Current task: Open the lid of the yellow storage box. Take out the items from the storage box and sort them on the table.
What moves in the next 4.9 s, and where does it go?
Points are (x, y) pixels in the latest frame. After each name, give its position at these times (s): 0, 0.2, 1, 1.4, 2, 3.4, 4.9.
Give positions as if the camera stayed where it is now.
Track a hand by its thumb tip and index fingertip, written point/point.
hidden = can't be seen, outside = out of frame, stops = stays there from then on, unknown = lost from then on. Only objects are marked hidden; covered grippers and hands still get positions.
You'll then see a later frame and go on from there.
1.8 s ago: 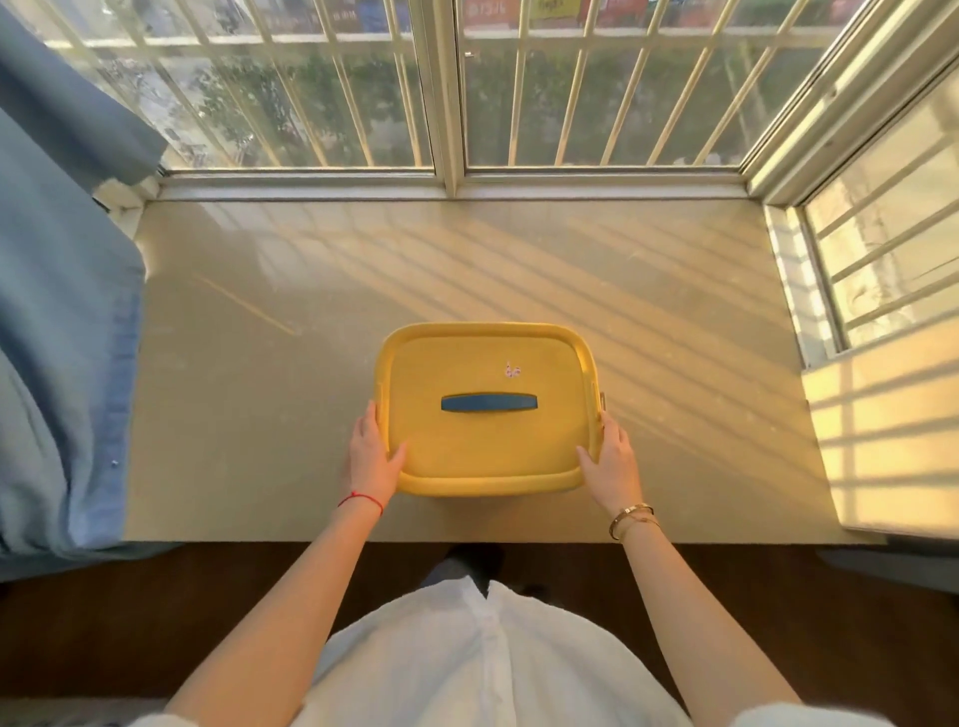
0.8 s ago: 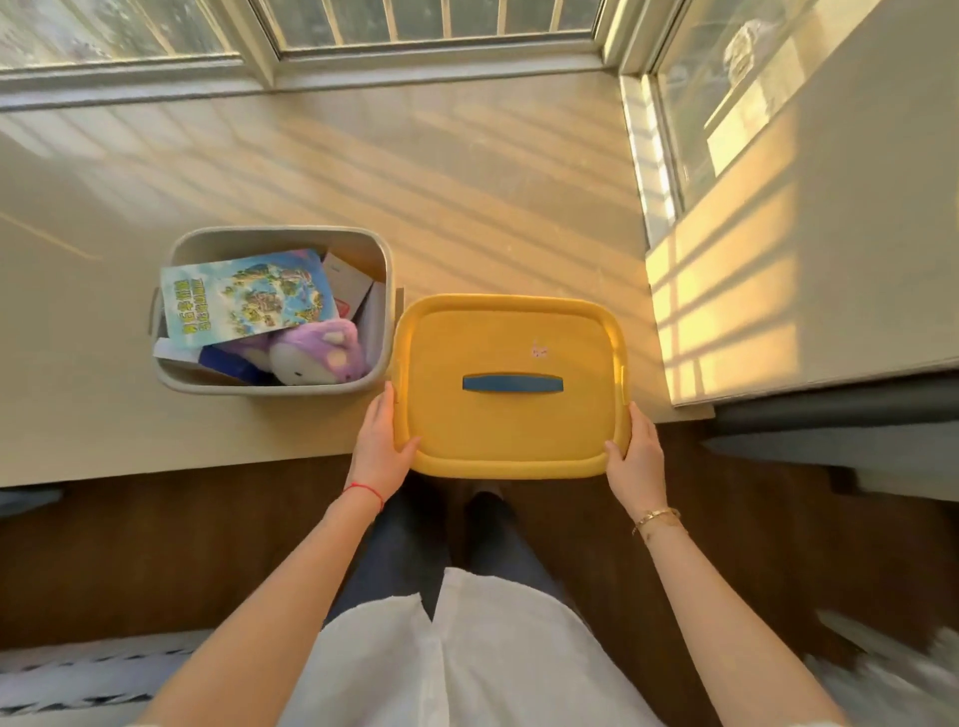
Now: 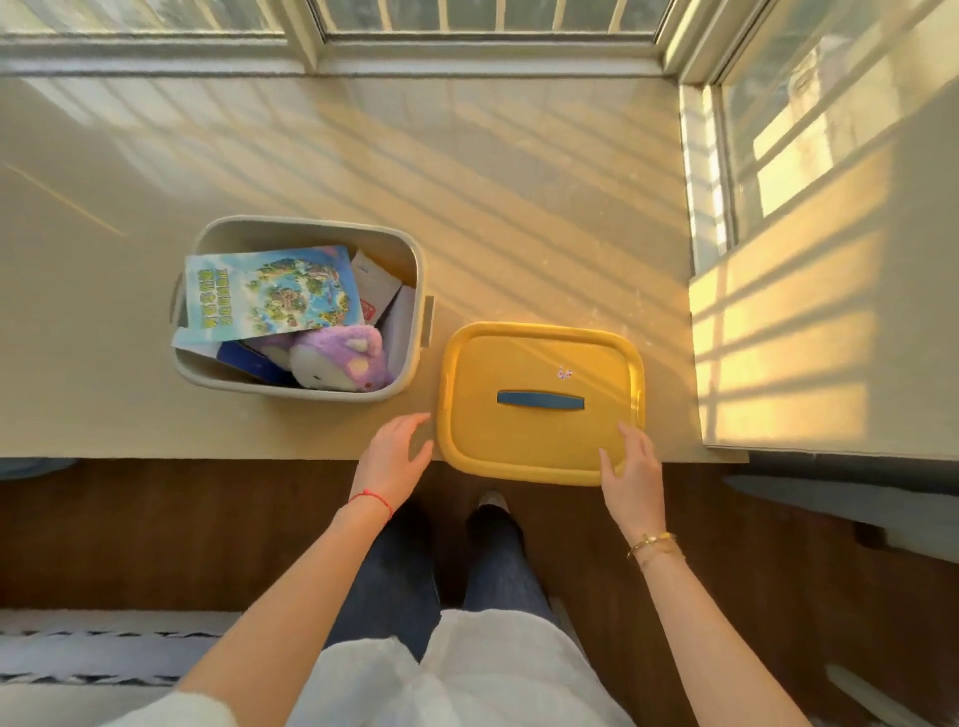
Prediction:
blue booklet with island picture: (273, 292) (273, 292) (314, 298) (273, 275) (126, 244) outside (1, 263)
purple plush bear: (330, 358) (330, 358) (330, 358) (333, 354) (269, 300) outside (68, 246)
left hand: (430, 441)/(426, 409) (351, 435)/(352, 404) (181, 296)/(163, 302) (131, 255)/(131, 252) outside outside outside
right hand: (602, 451)/(620, 423) (515, 427)/(527, 391) (278, 345)/(301, 309) (314, 365)/(385, 321) (238, 283)/(280, 242) outside (83, 272)/(100, 240)

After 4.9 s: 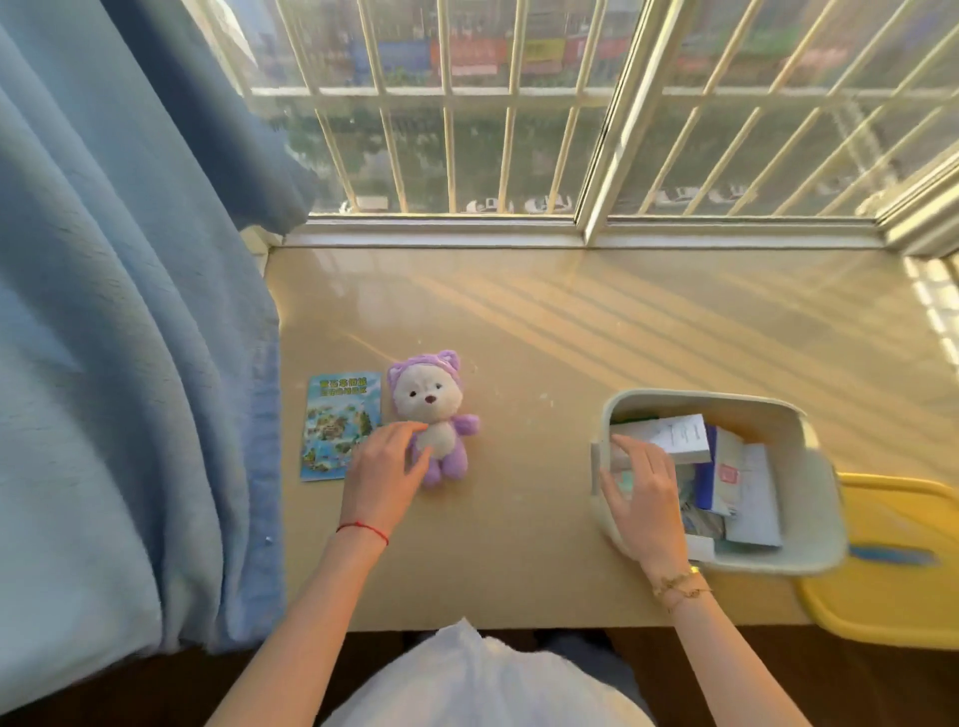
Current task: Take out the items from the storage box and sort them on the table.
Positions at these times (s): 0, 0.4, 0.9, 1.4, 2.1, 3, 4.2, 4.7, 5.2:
long white carton: (662, 439) (662, 439) (673, 441) (683, 426) (506, 484) (339, 558) (330, 558) stops
teal and white wipes pack: hidden (638, 499) (638, 499) (651, 499) (676, 457) (424, 547) (445, 556) stops
left hand: (428, 450)/(424, 432) (633, 476)/(627, 444) (674, 459)/(662, 407) (717, 459)/(661, 418) (519, 479)/(479, 459) (334, 555)/(314, 536) (503, 506)/(503, 482) (661, 472)/(651, 445) (662, 503)/(629, 465)
right hand: (602, 472)/(614, 442) (754, 489)/(764, 457) (756, 472)/(760, 446) (678, 477)/(689, 452) (691, 471)/(713, 424) (423, 559)/(443, 519) (681, 549)/(698, 518) (742, 483)/(759, 458) (708, 489)/(727, 456)

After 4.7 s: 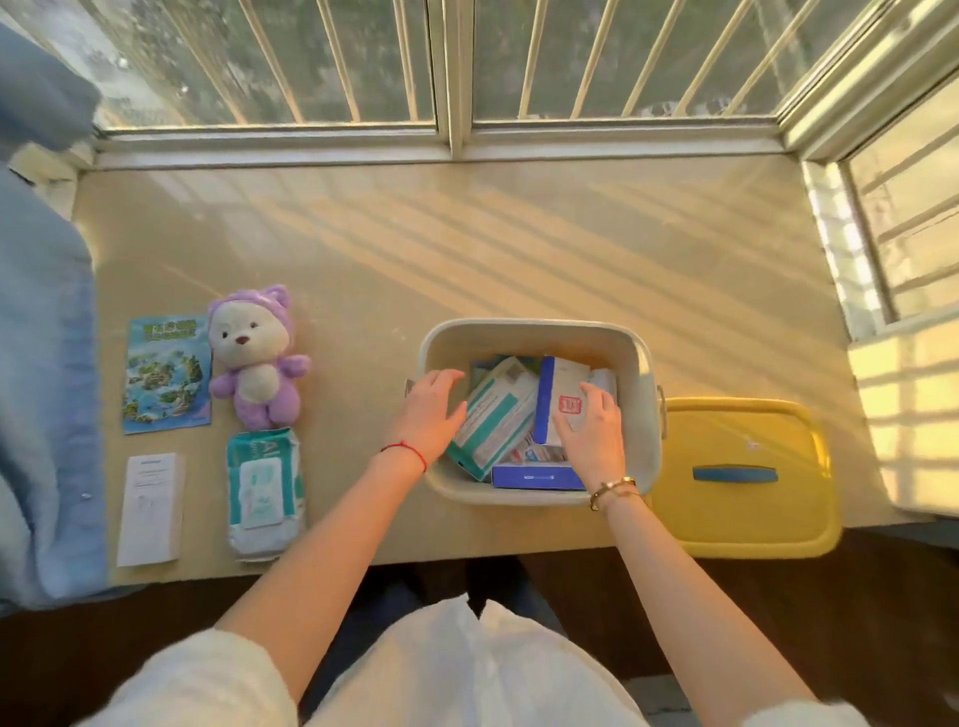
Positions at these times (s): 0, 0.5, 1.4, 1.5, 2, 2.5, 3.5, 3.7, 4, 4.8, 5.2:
white and teal striped wipes pack: (493, 417) (503, 412) (358, 399) (295, 425) (202, 501) (249, 491) stops
white and blue box: (562, 400) (561, 392) (490, 387) (442, 397) (324, 476) (341, 487) (351, 492) stops
long white carton: (602, 390) (602, 390) (602, 390) (602, 390) (602, 390) (602, 390) (602, 390) (602, 390) (591, 406) (590, 408) (588, 393)
small red and white printed packet: hidden hidden hidden hidden (530, 424) (530, 424) (530, 424) (530, 424) (530, 424) (534, 424) (510, 385)
left hand: (465, 403)/(462, 375) (497, 434)/(472, 397) (365, 416)/(332, 396) (297, 435)/(262, 410) (190, 510)/(172, 488) (237, 507)/(223, 491) (325, 460)/(329, 432) (431, 429)/(432, 403) (498, 409)/(492, 386) (517, 429)/(501, 404) (506, 395)/(501, 386)
right hand: (557, 410)/(583, 384) (543, 417)/(568, 383) (497, 405)/(529, 355) (446, 416)/(476, 359) (313, 490)/(347, 441) (330, 500)/(361, 458) (517, 478)/(538, 447) (582, 440)/(604, 411) (589, 420)/(613, 385) (592, 422)/(606, 377) (593, 397)/(619, 353)

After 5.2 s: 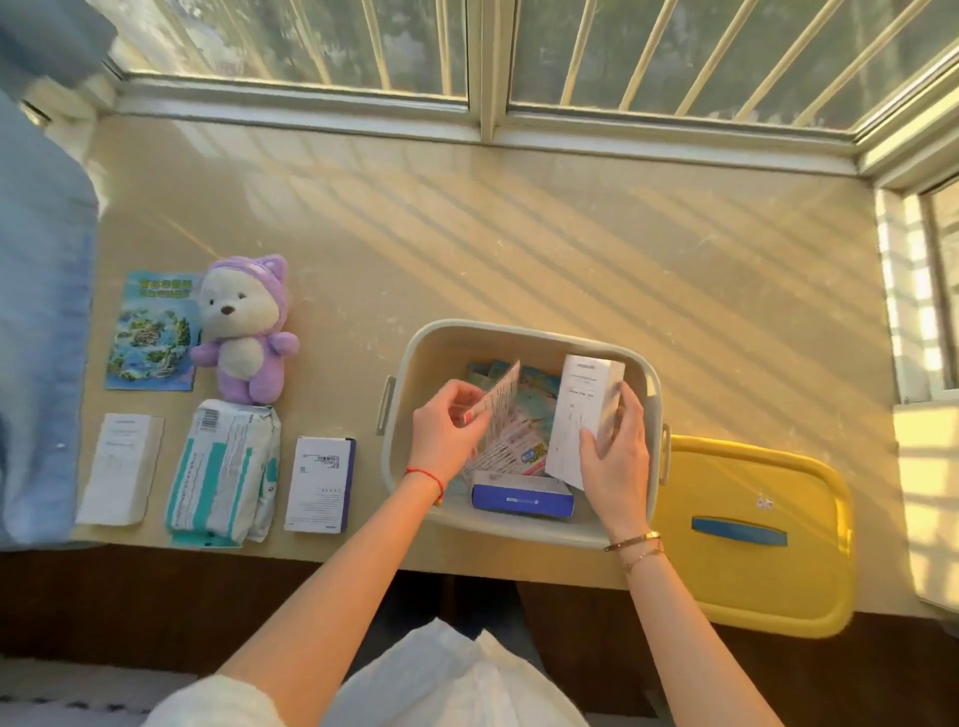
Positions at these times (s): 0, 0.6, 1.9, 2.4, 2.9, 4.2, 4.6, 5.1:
long white carton: (583, 421) (299, 426) (104, 458) stops
small red and white printed packet: (494, 402) (83, 449) outside (194, 341) (347, 348) (370, 348) stops
small red and white printed packet: (514, 448) (514, 448) (514, 448) (514, 448) (514, 448) (512, 445) (499, 423) (259, 364)
blue booklet with pterosaur picture: hidden (497, 409) (497, 409) (497, 409) (497, 409) (507, 411) (527, 389) (410, 361)
left hand: (489, 413)/(485, 401) (43, 411)/(63, 404) outside (172, 303)/(187, 307) (342, 324)/(346, 326) (493, 444)/(489, 427) (478, 413)/(482, 411) (228, 349)/(235, 340)
right hand: (585, 429)/(622, 384) (282, 441)/(310, 382) (72, 445)/(107, 413) (267, 416)/(290, 383) (471, 413)/(488, 386) (542, 421)/(549, 400) (569, 417)/(567, 401) (454, 376)/(460, 361)

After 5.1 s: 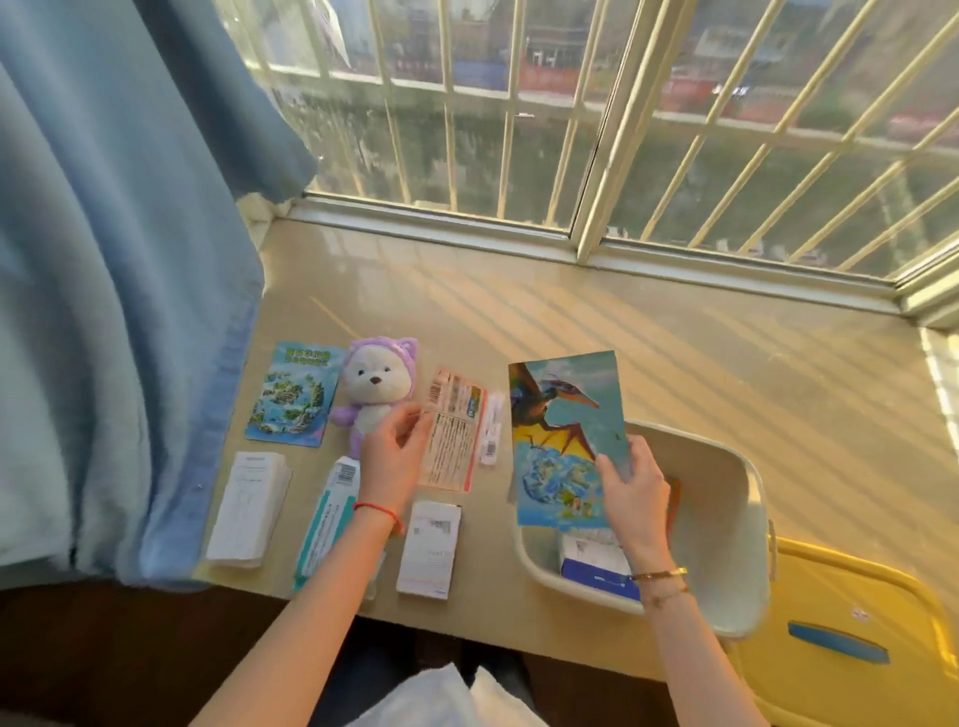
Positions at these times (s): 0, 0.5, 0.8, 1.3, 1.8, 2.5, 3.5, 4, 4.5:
small red and white printed packet: (453, 430) (263, 386) (349, 377) (468, 419) stops
blue booklet with pterosaur picture: (569, 439) (401, 408) (454, 411) (531, 414) (407, 376) (293, 393) (277, 390) stops
left hand: (432, 416)/(435, 409) (234, 371)/(239, 369) (330, 356)/(333, 355) (452, 405)/(455, 402) (316, 374)/(321, 359) (188, 398)/(197, 385) (548, 508)/(555, 485) (589, 508)/(578, 483) (589, 507)/(572, 496)
right hand: (602, 455)/(607, 443) (415, 421)/(419, 409) (462, 428)/(476, 423) (543, 428)/(549, 427) (416, 380)/(423, 369) (290, 396)/(311, 382) (659, 534)/(672, 511) (638, 510)/(651, 500) (642, 512)/(652, 514)

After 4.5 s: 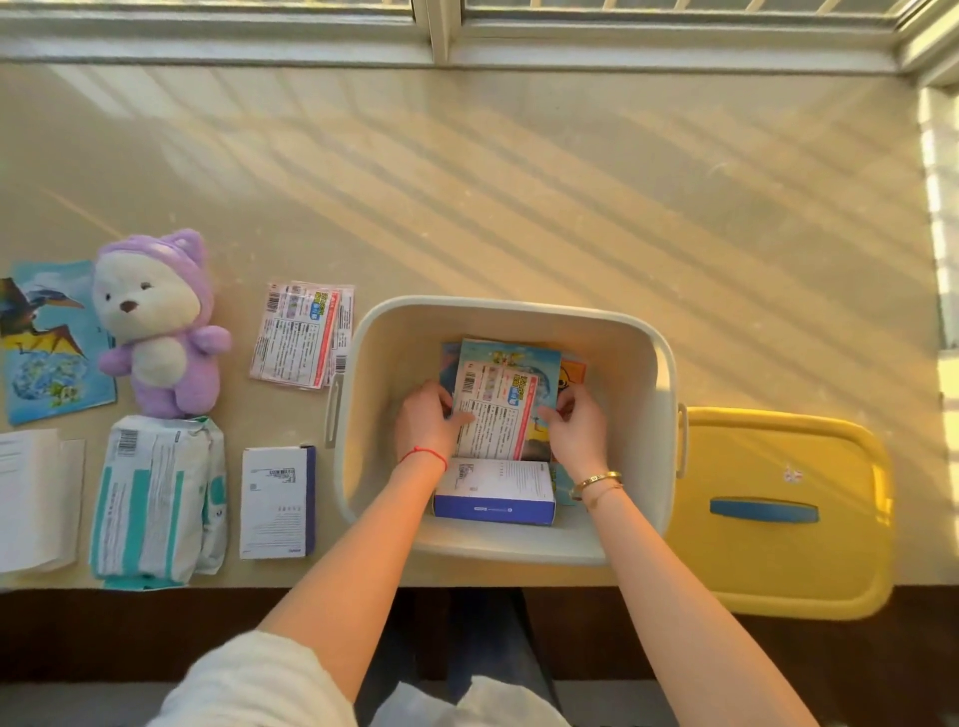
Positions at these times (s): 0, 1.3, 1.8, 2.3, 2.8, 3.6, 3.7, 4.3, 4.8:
small red and white printed packet: (496, 411) (257, 339) (272, 333) (301, 335) stops
blue booklet with pterosaur picture: (512, 382) (322, 352) (273, 329) outside (47, 333) (62, 339) stops
white and blue box: (496, 492) (496, 492) (496, 492) (496, 492) (496, 492) (496, 492) (496, 492) (494, 473) (493, 463)
small orange cartoon packet: (572, 375) (572, 375) (572, 375) (572, 375) (572, 375) (572, 375) (572, 375) (572, 375) (542, 398)
left hand: (474, 415)/(451, 406) (185, 344)/(180, 331) (181, 337)/(197, 314) outside outside (39, 435)/(35, 402) (135, 448)/(137, 413) (478, 466)/(475, 417) (480, 475)/(473, 422)
right hand: (543, 408)/(554, 409) (361, 339)/(366, 330) (294, 311)/(297, 304) outside (5, 301)/(36, 288) (323, 442)/(329, 396) (415, 465)/(422, 420) (560, 420)/(582, 395) (537, 415)/(585, 399)

